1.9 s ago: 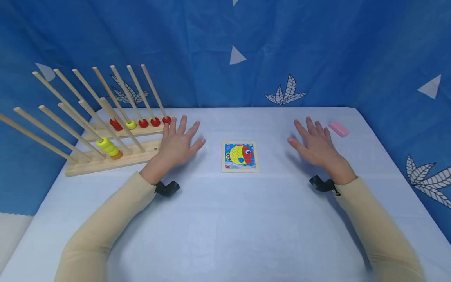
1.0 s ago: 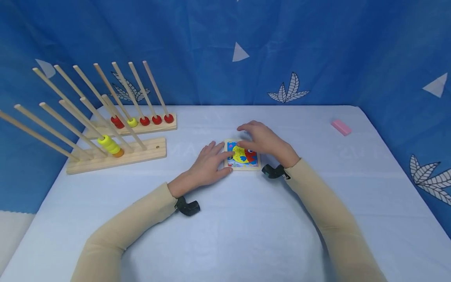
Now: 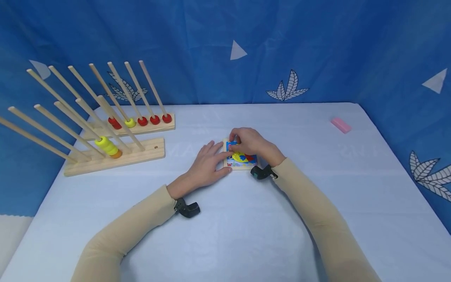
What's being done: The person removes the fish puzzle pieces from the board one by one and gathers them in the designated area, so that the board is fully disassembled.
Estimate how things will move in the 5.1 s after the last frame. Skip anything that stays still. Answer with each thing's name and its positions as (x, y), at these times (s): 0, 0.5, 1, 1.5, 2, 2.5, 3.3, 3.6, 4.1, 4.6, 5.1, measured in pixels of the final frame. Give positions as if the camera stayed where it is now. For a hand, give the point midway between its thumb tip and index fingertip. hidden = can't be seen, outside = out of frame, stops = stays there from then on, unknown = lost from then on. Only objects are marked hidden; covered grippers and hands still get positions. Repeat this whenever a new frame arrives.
blue corner puzzle piece: (231, 145) (231, 145) (231, 143) (246, 137) (266, 141) stops
right hand: (229, 146) (229, 145) (230, 145) (244, 135) (266, 138) (268, 139) (267, 136) (246, 138) (238, 146) stops

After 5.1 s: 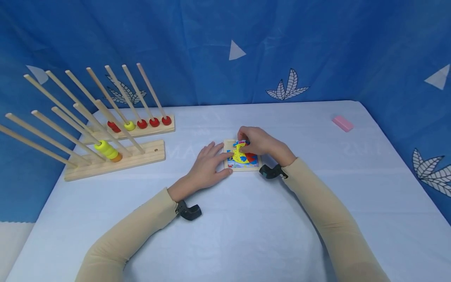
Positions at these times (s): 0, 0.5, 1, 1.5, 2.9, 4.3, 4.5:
yellow and blue edge puzzle piece: (240, 145) (241, 144) (250, 138) (278, 140) (277, 142) hidden hidden
right hand: (240, 146) (239, 145) (250, 136) (279, 136) (282, 138) (248, 147) (247, 147)

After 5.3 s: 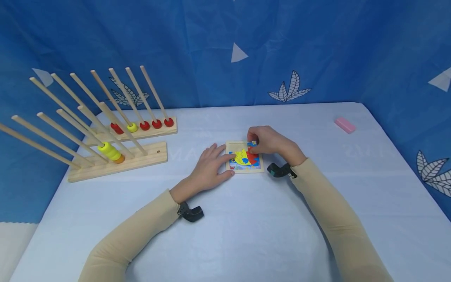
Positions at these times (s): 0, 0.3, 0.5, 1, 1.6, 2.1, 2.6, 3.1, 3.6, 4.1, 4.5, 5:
blue and red corner puzzle piece: (252, 145) (252, 145) (253, 144) (278, 140) (296, 141) stops
right hand: (249, 149) (249, 149) (250, 148) (276, 138) (297, 138) (297, 139) (297, 140) (297, 138) (297, 135) (250, 141) (231, 148) (231, 159)

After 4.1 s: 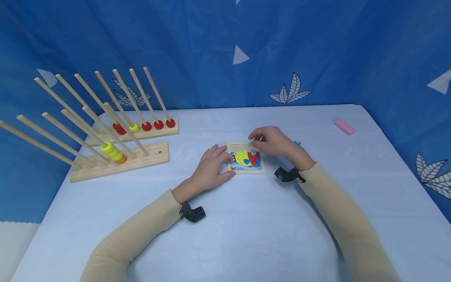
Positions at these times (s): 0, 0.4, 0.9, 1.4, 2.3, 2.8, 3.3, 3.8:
fish tail puzzle piece: (235, 157) (235, 157) (235, 158) (235, 157) (235, 155) (239, 154) (264, 151) (274, 156)
right hand: (251, 142) (232, 149) (232, 159) (234, 159) (234, 153) (238, 153) (262, 151) (274, 154)

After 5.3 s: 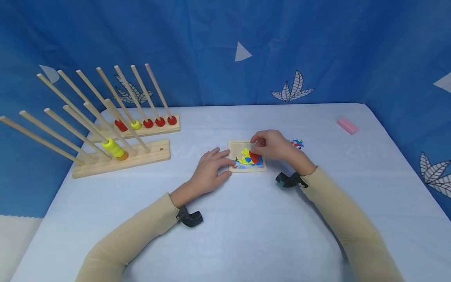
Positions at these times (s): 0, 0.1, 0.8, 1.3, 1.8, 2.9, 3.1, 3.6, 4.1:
yellow cross-shaped puzzle piece: (246, 155) (246, 155) (246, 153) (246, 151) (249, 148) (289, 149) (288, 150) stops
right hand: (251, 148) (246, 148) (241, 153) (242, 156) (243, 152) (290, 149) (292, 151) (290, 152) (291, 155)

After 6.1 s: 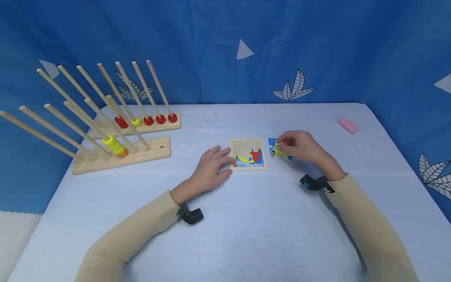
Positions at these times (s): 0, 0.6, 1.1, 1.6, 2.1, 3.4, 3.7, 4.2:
red fish face puzzle piece: (256, 154) (256, 154) (257, 153) (261, 149) (295, 145) (299, 152) stops
right hand: (278, 146) (253, 156) (254, 154) (260, 150) (294, 143) (301, 152) stops

